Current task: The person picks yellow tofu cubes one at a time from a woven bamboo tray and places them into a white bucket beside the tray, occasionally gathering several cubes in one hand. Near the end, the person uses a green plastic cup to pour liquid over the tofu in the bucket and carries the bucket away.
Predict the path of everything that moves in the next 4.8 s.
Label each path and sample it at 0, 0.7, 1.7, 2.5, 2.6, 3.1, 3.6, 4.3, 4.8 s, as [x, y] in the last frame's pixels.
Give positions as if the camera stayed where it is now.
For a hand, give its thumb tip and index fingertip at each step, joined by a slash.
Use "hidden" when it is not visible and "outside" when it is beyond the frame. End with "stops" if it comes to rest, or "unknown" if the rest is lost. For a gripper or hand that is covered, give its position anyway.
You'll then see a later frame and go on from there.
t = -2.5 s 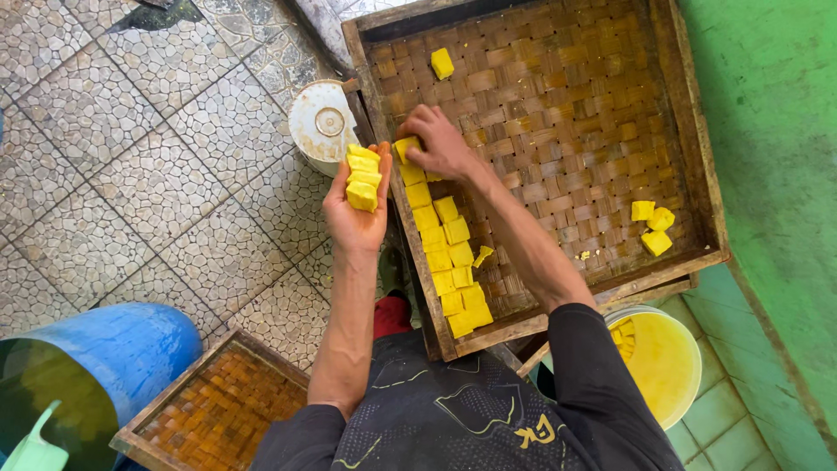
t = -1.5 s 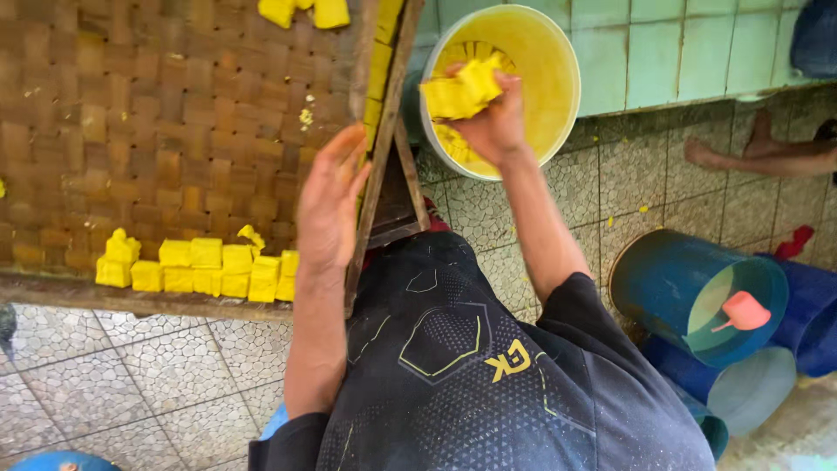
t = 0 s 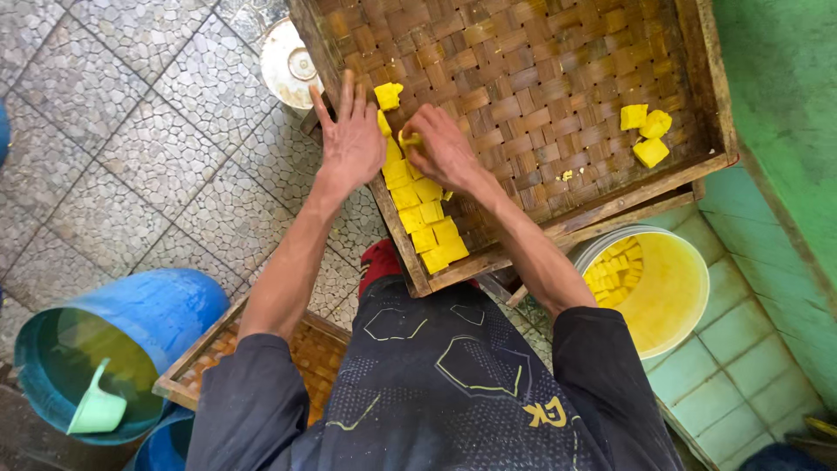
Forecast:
bunch of yellow tofu cubes: [400, 160] [360, 148] [415, 175] hidden hidden hidden hidden hidden hidden
bunch of yellow tofu cubes: [425, 220] [425, 220] [425, 220] [425, 220] [425, 220] [425, 220] [431, 219] [410, 189] [444, 183]
left hand: [377, 132]/[365, 105] [324, 135]/[357, 120] [348, 149]/[414, 132] [445, 213]/[455, 205] [418, 204]/[424, 192] [389, 192]/[387, 172] [414, 220]/[408, 195] [409, 199]/[415, 165] [384, 160]/[436, 142]
right hand: [412, 151]/[409, 131] [379, 158]/[373, 119] [404, 218]/[423, 165] [536, 304]/[557, 304] [529, 303]/[554, 301] [513, 228]/[524, 217] [437, 213]/[430, 194] [456, 257]/[449, 228] [428, 221]/[443, 177]

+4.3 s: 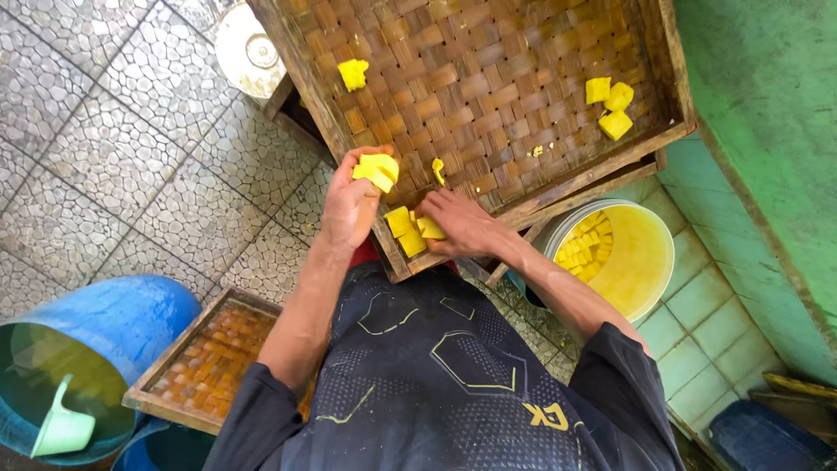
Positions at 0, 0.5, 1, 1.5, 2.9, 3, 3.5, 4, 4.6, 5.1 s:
bunch of yellow tofu cubes: [375, 170] [409, 161] [557, 240] hidden hidden hidden hidden hidden hidden hidden
small stack of yellow tofu cubes: [408, 232] [408, 232] [408, 232] [408, 232] [408, 232] [408, 232] [408, 232] [374, 204] [398, 196] [512, 233]
left hand: [376, 183]/[380, 148] [347, 141]/[401, 122] [487, 214]/[505, 196] [373, 208]/[381, 189] [354, 233]/[349, 219] [361, 226]/[361, 212] [389, 233]/[392, 211] [364, 201]/[360, 184] [344, 185]/[364, 166] [465, 234]/[479, 205]
right hand: [428, 242]/[419, 213] [397, 205]/[409, 157] [555, 243]/[534, 203] [547, 277]/[562, 262] [538, 286]/[546, 272] [537, 280]/[552, 275] [491, 221]/[494, 203] [428, 230]/[429, 217] [402, 218]/[419, 195] [484, 235]/[507, 212]

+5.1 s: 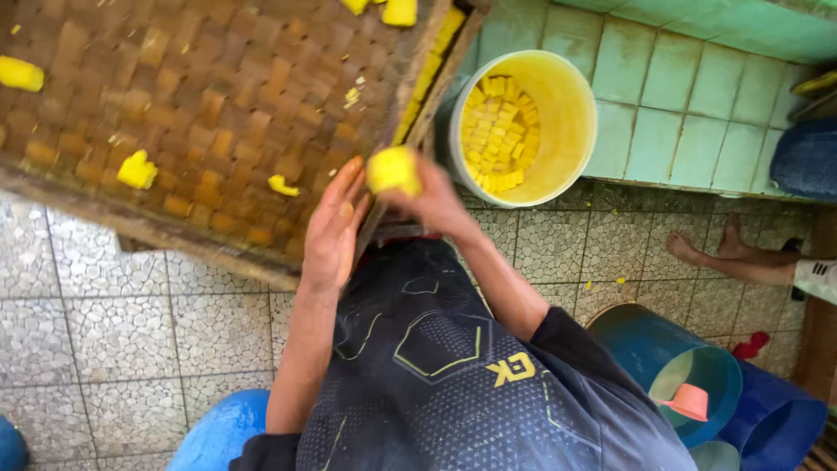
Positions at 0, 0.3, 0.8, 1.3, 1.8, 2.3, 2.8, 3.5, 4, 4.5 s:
small stack of yellow tofu cubes: [392, 170] [521, 108] hidden hidden hidden hidden hidden hidden hidden hidden
left hand: [343, 208]/[350, 168] [303, 237]/[307, 213] [285, 334]/[281, 335] [424, 394]/[440, 389] outside/[400, 470] outside outside outside outside outside
right hand: [386, 188]/[395, 149] [516, 93]/[516, 101] [458, 67]/[461, 65] [301, 120]/[292, 103] [286, 447]/[283, 437] outside outside outside outside [365, 468]/[382, 449]

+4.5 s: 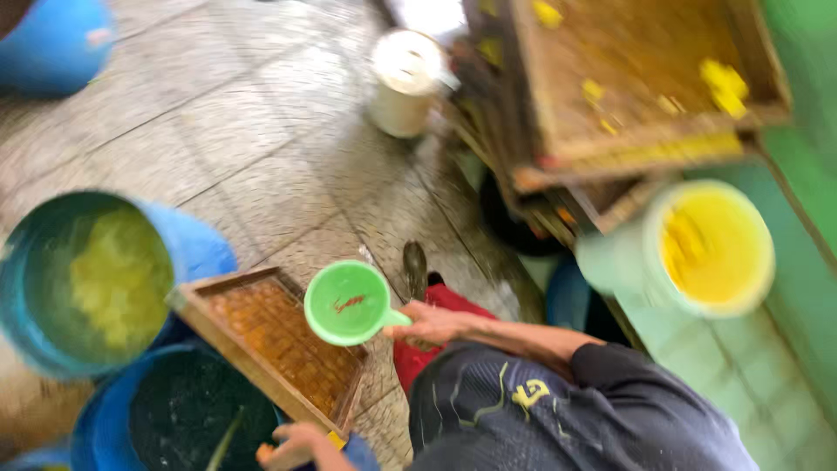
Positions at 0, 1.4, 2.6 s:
green plastic cup with handle: [348, 302] [721, 282] [753, 200]
white bucket of tofu: [708, 249] [708, 249] [664, 238]
left hand: [272, 407]/[262, 419] [680, 233]/[672, 238] [620, 258]/[578, 245]
right hand: [386, 332]/[404, 339] [712, 325]/[729, 311] [718, 205]/[697, 208]

